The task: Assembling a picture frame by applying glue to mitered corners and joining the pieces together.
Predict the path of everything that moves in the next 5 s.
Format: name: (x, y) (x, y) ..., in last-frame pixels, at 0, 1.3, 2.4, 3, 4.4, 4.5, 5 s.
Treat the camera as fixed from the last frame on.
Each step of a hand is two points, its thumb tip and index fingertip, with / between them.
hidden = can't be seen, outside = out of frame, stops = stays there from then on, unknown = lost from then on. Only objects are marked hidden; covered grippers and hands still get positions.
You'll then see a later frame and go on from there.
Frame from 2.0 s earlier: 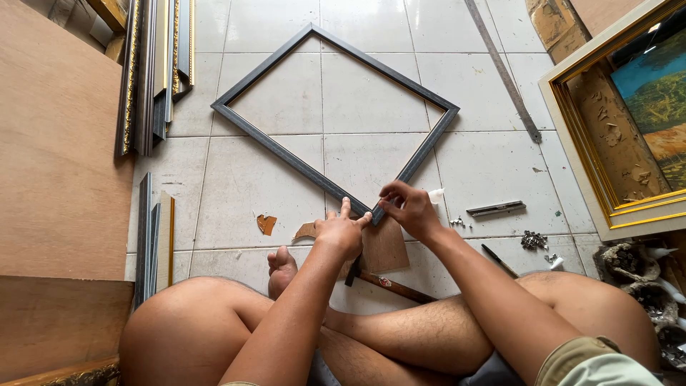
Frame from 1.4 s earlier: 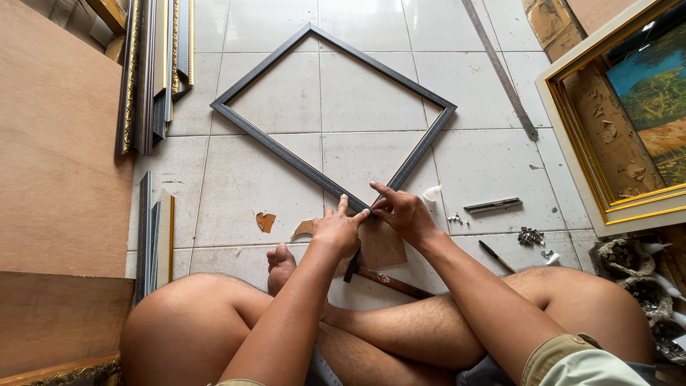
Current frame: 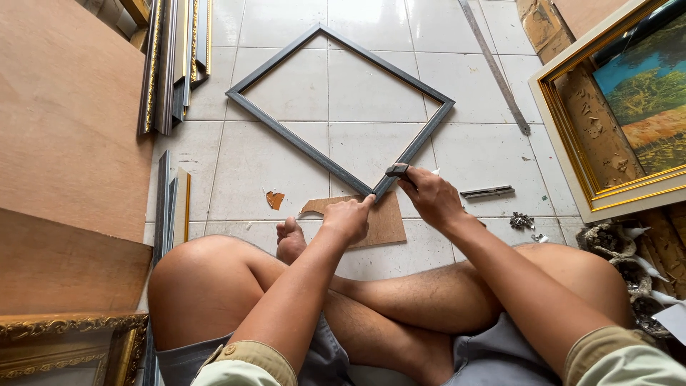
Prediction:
small wooden-handled hammer: (434, 196) (418, 215) (420, 215) (417, 216) (406, 233) (405, 234) (403, 239)
left hand: (364, 222)/(371, 197) (369, 226)/(376, 202) (369, 225)/(375, 202) (369, 225)/(376, 202) (367, 192)/(369, 183) (370, 198)/(369, 186) (367, 214)/(366, 191)
right hand: (398, 179)/(400, 175) (391, 196)/(386, 180) (390, 194)/(383, 180) (389, 197)/(383, 180) (378, 227)/(381, 218) (379, 230)/(381, 219) (453, 199)/(451, 195)

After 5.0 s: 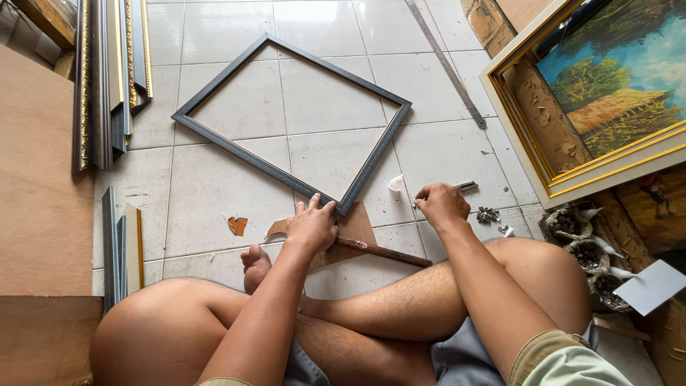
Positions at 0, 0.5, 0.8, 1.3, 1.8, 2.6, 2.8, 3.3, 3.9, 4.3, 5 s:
left hand: (336, 230)/(332, 205) (334, 229)/(333, 203) (343, 231)/(333, 201) (350, 237)/(333, 198) stops
right hand: (419, 203)/(417, 199) (388, 215)/(389, 211) (353, 199)/(348, 195) (347, 204)/(339, 187) (341, 209)/(338, 203) (344, 205)/(342, 202) stops

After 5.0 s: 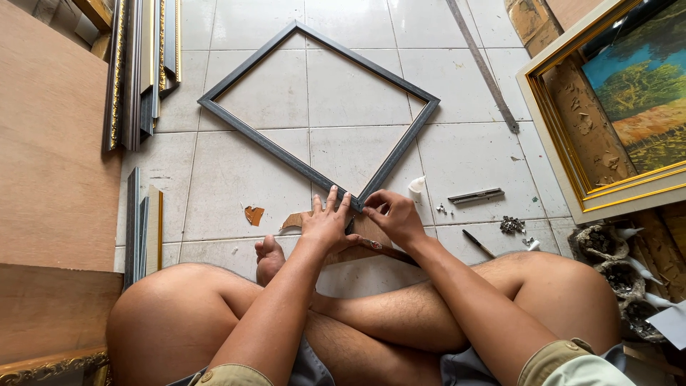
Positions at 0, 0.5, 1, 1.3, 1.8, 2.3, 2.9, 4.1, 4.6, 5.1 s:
right hand: (363, 209)/(363, 201) (360, 206)/(356, 201) (362, 207)/(359, 201) (364, 205)/(360, 198) (362, 206)/(359, 200) (359, 209)/(357, 205) (365, 202)/(357, 190) stops

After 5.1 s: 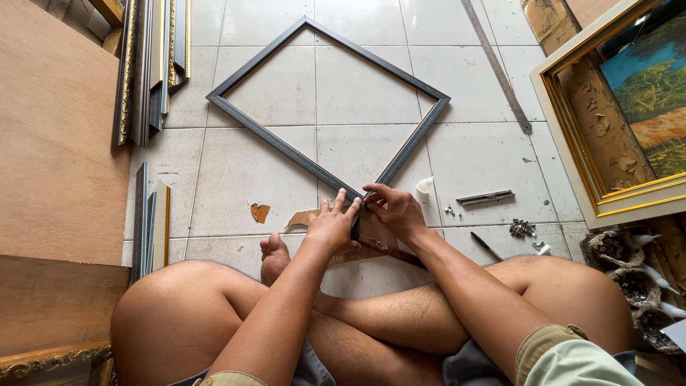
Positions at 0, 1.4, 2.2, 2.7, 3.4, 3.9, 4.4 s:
small wooden-handled hammer: (398, 252) (414, 222) (412, 214) (413, 218) (415, 226) (409, 220) (424, 240)
left hand: (359, 249)/(357, 201) (361, 263)/(355, 198) (361, 260)/(356, 199) (360, 260)/(357, 200) (360, 261)/(355, 200) (359, 258)/(356, 199) (346, 230)/(356, 192)
right hand: (371, 206)/(363, 187) (382, 201)/(375, 185) (384, 195)/(378, 178) (382, 201)/(376, 178) (380, 205)/(373, 190) (378, 204)/(376, 184) (380, 235)/(389, 240)

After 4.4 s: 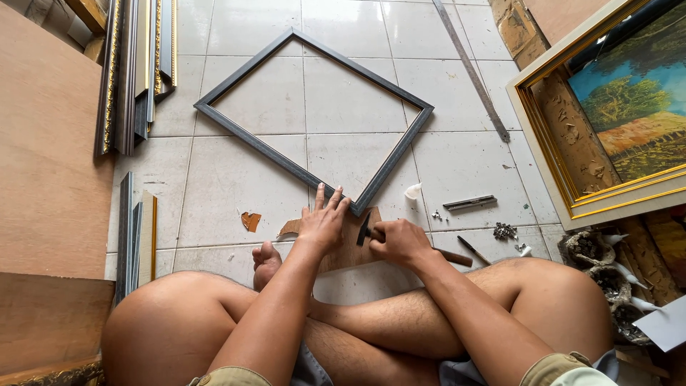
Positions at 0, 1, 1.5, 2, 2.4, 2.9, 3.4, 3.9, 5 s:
dark grey picture frame: (315, 116) (342, 111) (325, 114) (318, 122) (321, 126) (371, 117) (641, 9) outside outside
small wooden-handled hammer: (413, 246) (389, 259) stops
left hand: (338, 237)/(347, 200) (342, 216)/(352, 193) (275, 163)/(246, 160) (304, 180)/(286, 180) (268, 167)/(259, 165) (320, 133)/(304, 130) (557, 42)/(524, 51) outside/(675, 77) (378, 194)/(377, 179)
right hand: (372, 241)/(381, 246) (389, 173)/(376, 177) (435, 163)/(419, 161) (368, 195)/(362, 194) (381, 212)/(379, 172) (400, 198)/(392, 183) outside outside (434, 202)/(431, 179)

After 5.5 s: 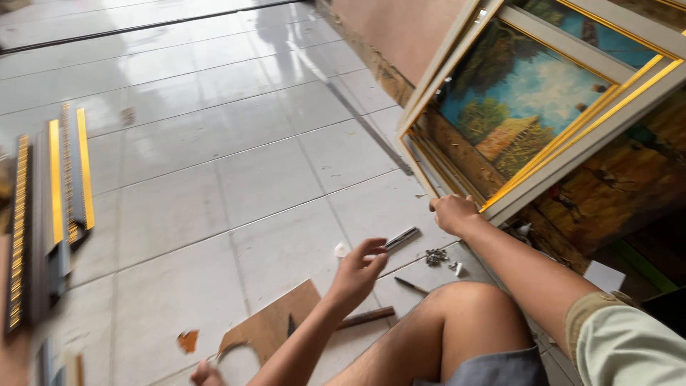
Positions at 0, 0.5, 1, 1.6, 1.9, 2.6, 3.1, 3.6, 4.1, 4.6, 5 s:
dark grey picture frame: (498, 102) (520, 82) (518, 89) (487, 124) (487, 124) (487, 124) hidden hidden hidden hidden hidden
bundle of short frame moulding strips: (59, 367) (59, 367) (59, 367) (59, 367) (59, 367) (59, 367) (59, 367) outside outside outside (117, 294)
left hand: (386, 256)/(386, 239) (455, 217)/(452, 209) (436, 208)/(433, 199) (253, 349)/(244, 312) (263, 369)/(255, 323) (232, 341)/(223, 348) outside outside outside outside (73, 274)/(64, 281)
right hand: (437, 215)/(432, 211) (475, 214)/(461, 206) (447, 212)/(453, 210) (344, 284)/(333, 269) (349, 306)/(338, 287) (291, 307)/(312, 322) outside outside outside outside outside/(54, 304)

